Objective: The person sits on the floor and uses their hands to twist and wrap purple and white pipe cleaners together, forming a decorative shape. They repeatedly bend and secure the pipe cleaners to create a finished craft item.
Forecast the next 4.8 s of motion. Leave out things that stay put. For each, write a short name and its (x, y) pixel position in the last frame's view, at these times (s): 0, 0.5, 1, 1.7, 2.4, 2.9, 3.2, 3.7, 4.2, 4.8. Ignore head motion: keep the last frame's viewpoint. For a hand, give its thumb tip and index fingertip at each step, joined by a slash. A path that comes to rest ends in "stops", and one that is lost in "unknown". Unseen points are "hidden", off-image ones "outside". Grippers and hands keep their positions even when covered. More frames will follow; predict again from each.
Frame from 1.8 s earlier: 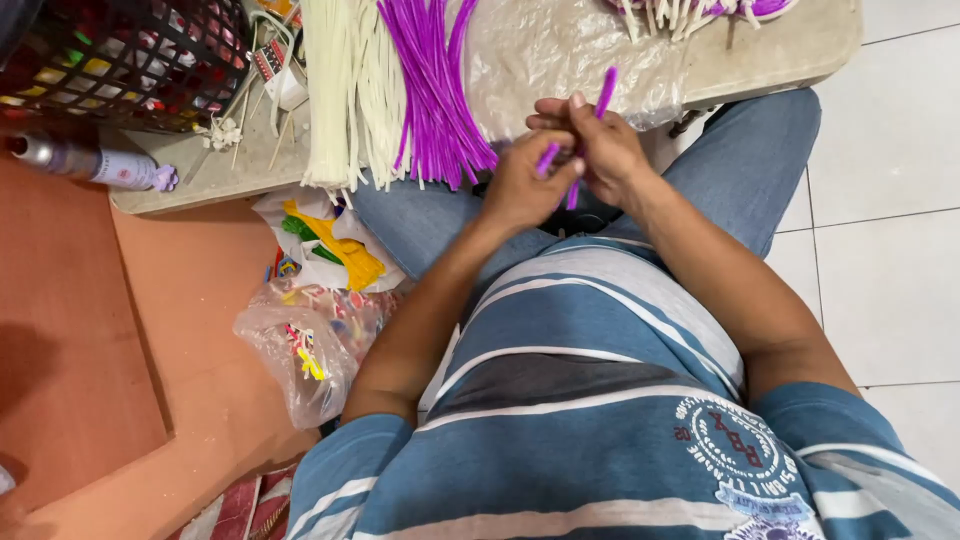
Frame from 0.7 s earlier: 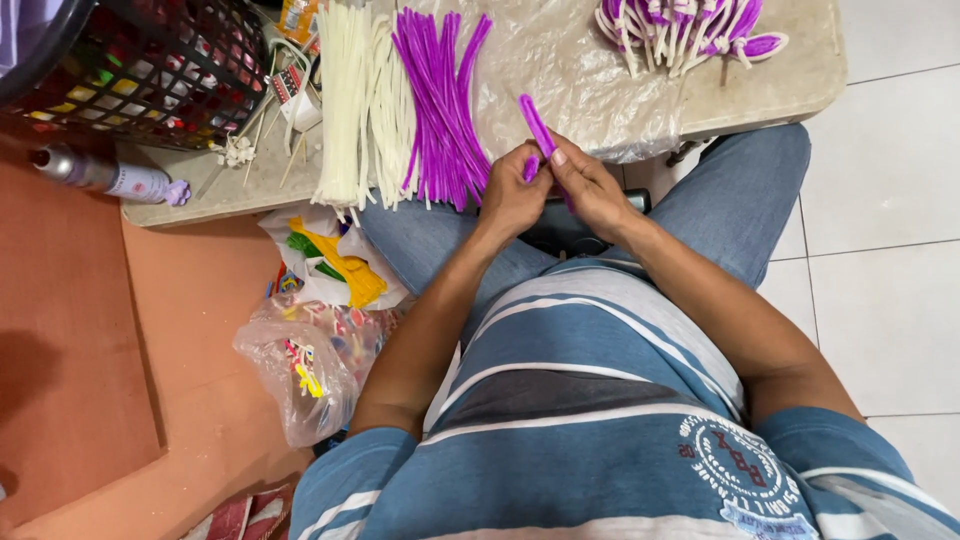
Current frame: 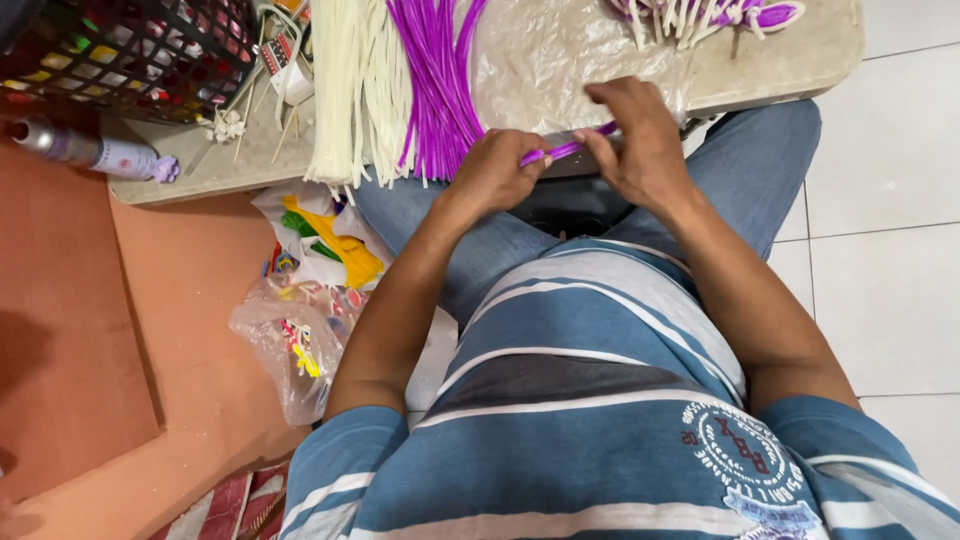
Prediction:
purple pipe cleaner: (570, 147) (558, 149) (563, 151) (560, 149) (567, 158) (560, 136) (561, 144) (561, 139) (553, 164) (536, 168)
purple pipe cleaner: (531, 158) (522, 154) (541, 158) (526, 156) (527, 149) (527, 150) (520, 144) (520, 143) (535, 169) (528, 211)
left hand: (549, 162)/(557, 154) (544, 157)/(554, 158) (541, 164)/(551, 154) (542, 161)/(549, 157) (564, 142)/(565, 137) (567, 144)/(567, 139) (554, 137)/(552, 138) (549, 136)/(552, 143) (542, 169)/(540, 170) (547, 198)/(528, 209)
right hand: (574, 134)/(586, 92) (563, 144)/(562, 145) (565, 162)/(562, 154) (571, 148)/(565, 150) (569, 125)/(559, 127) (567, 130)/(551, 127) (566, 139)/(550, 124) (553, 151)/(541, 128) (561, 171)/(562, 170) (549, 200)/(560, 218)

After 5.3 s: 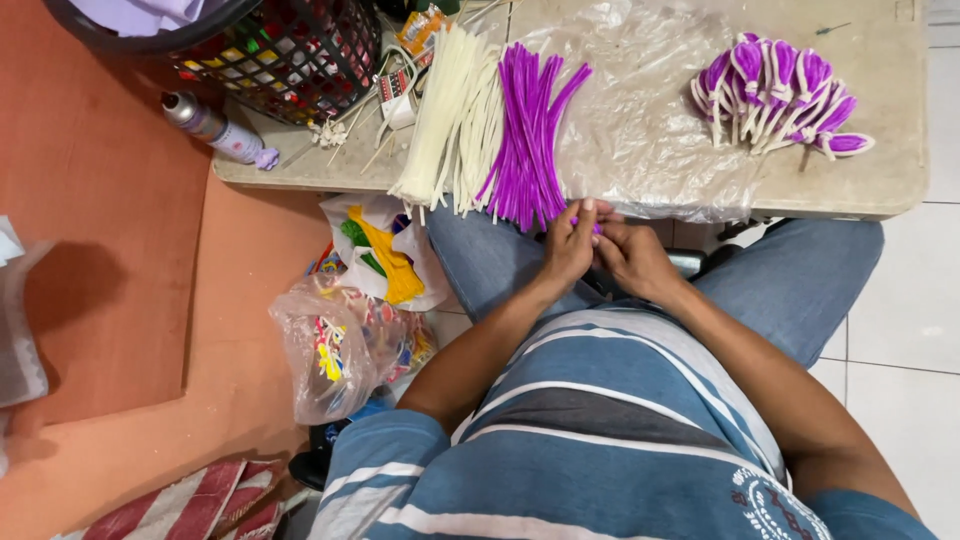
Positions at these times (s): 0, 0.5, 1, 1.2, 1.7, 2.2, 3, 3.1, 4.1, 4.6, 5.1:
purple pipe cleaner: (595, 228) (544, 237) (494, 245) (514, 219) (574, 260) (611, 221) (624, 201) (625, 205) (638, 217) (629, 209) (642, 233)
purple pipe cleaner: (574, 222) (528, 220) (482, 219) (501, 228) (562, 266) (590, 198) (577, 210) (575, 211) (598, 224) (594, 218) (601, 231)
white pipe cleaner: hidden hidden (494, 181) (538, 173) (667, 221) (660, 264) (679, 249) stops
left hand: (596, 202)/(617, 206) (466, 169)/(461, 170) (490, 185)/(491, 198) (538, 211)/(539, 218) (590, 266)/(592, 275) (620, 180)/(646, 168) (623, 204)/(627, 209) (626, 211)/(630, 203) (631, 219)/(637, 219) (624, 216)/(626, 216) (635, 227)/(635, 228)
right hand: (590, 235)/(591, 249) (600, 264)/(594, 255) (603, 262)/(597, 251) (605, 256)/(593, 246) (707, 188)/(688, 183) (601, 233)/(606, 216) (635, 215)/(642, 211) stops

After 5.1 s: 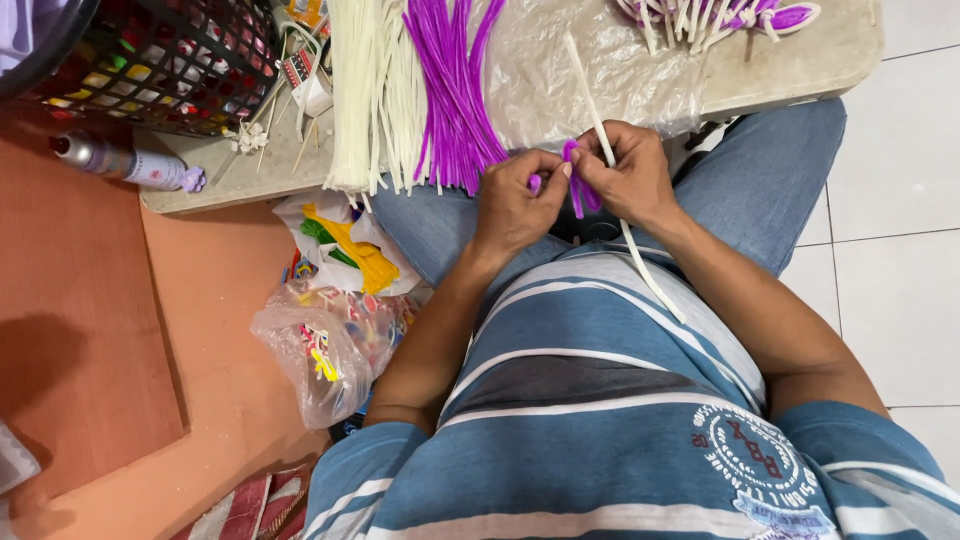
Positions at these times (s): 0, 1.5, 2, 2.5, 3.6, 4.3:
purple pipe cleaner: (578, 174) (560, 130) (534, 125) (552, 135) (577, 174) (559, 201)
purple pipe cleaner: (534, 183) (522, 168) (497, 145) (519, 160) (538, 179) (538, 133)
white pipe cleaner: (617, 183) (588, 186) (575, 152) (573, 164) (574, 144) (562, 164)
left hand: (568, 170)/(568, 172) (551, 145)/(554, 141) (527, 130)/(533, 123) (552, 145)/(557, 140) (569, 170)/(581, 165) (540, 139)/(550, 105)
right hand: (571, 152)/(573, 154) (552, 154)/(556, 185) (589, 160)/(578, 165) (583, 180)/(571, 167) (577, 145)/(574, 146) (571, 175)/(564, 179)

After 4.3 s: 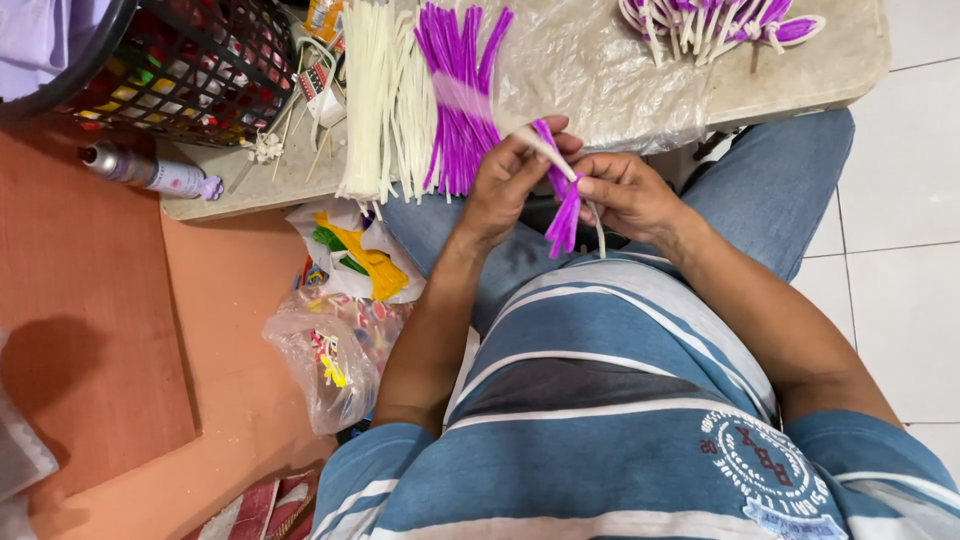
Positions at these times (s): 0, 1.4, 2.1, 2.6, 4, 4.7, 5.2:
purple pipe cleaner: (567, 210) (570, 197) (570, 200) (595, 172) (577, 184) (567, 195) (529, 166)
purple pipe cleaner: (546, 144) (542, 175) (535, 192) (514, 124) (539, 187) hidden hidden
white pipe cleaner: (570, 174) (575, 174) (576, 176) (611, 144) (563, 162) (562, 162) (545, 169)
left hand: (548, 150)/(558, 117) (546, 167)/(558, 148) (534, 151)/(541, 150) (493, 122)/(492, 112) (568, 173)/(572, 178) (566, 175)/(572, 181) (536, 166)/(543, 174)
right hand: (578, 185)/(572, 189) (579, 183)/(579, 182) (579, 185)/(578, 184) (610, 146)/(610, 147) (571, 170)/(575, 158) (574, 172)/(572, 161) (621, 152)/(613, 141)

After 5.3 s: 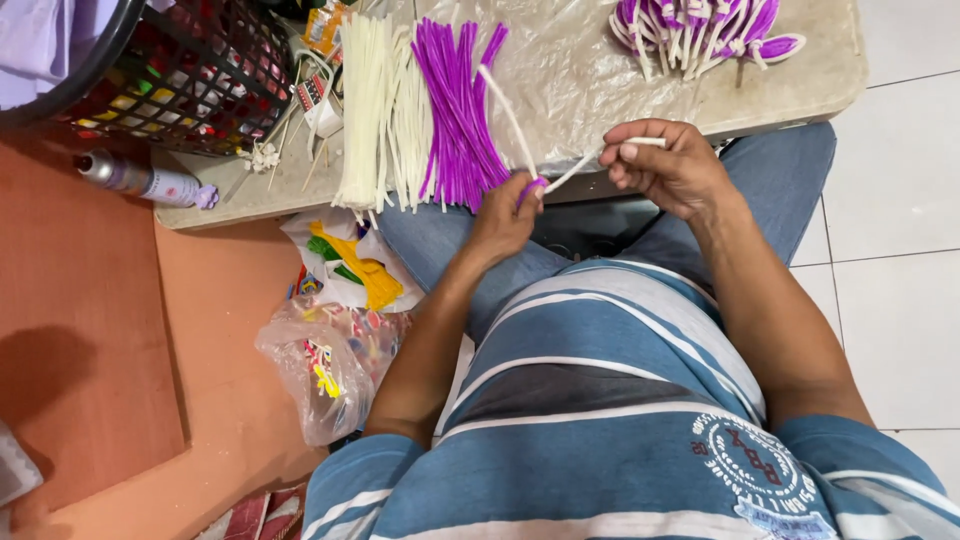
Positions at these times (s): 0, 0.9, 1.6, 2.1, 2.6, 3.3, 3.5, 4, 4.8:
purple pipe cleaner: (533, 189) (539, 180) (569, 211) (574, 229) (579, 202) (567, 192) (560, 183) (557, 186) (551, 185)
white pipe cleaner: (546, 187) (558, 176) (578, 178) (581, 187) (614, 153) (618, 101) (628, 102) (637, 98) (632, 104)
left hand: (538, 192)/(543, 200) (548, 169)/(556, 174) (570, 217)/(557, 227) (570, 228)/(555, 243) (573, 208)/(574, 205) (573, 180)/(586, 205) (586, 190)/(575, 156) (581, 172)/(578, 170) (567, 180)/(575, 181)
right hand: (621, 150)/(610, 136) (567, 166)/(563, 169) (603, 124)/(577, 127) (583, 138)/(552, 143) (627, 107)/(620, 124) (582, 146)/(591, 158) (580, 139)/(588, 163) (587, 138)/(590, 161) (588, 136)/(590, 159)

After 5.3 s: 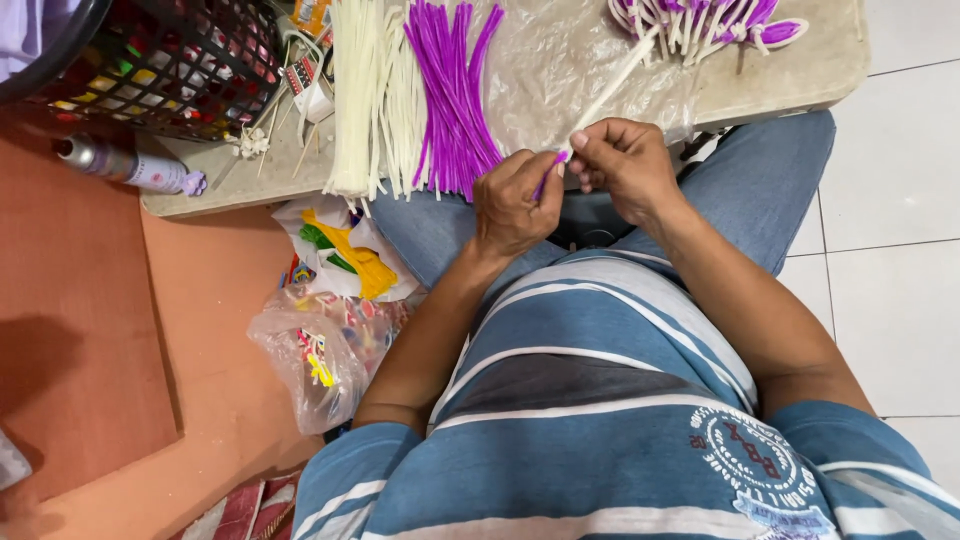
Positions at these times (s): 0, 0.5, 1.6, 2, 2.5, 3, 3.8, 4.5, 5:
white pipe cleaner: (609, 91) (603, 94) (566, 154) (571, 155) (589, 177) (590, 155) (585, 147) (591, 114) (593, 108)
left hand: (557, 165)/(563, 164) (545, 160)/(549, 158) (554, 167)/(561, 162) (561, 165)/(567, 161) (561, 147)/(569, 138) (567, 155)/(574, 148) (566, 141)/(567, 135) (589, 157)/(589, 162) (569, 164)/(575, 153)
right hand: (575, 133)/(575, 147) (567, 142)/(568, 151) (572, 155)/(567, 150) (575, 152)/(578, 154) (574, 141)/(578, 155) (575, 131)/(580, 156) (577, 117)/(583, 126) (582, 121)/(579, 129) (571, 143)/(578, 146)

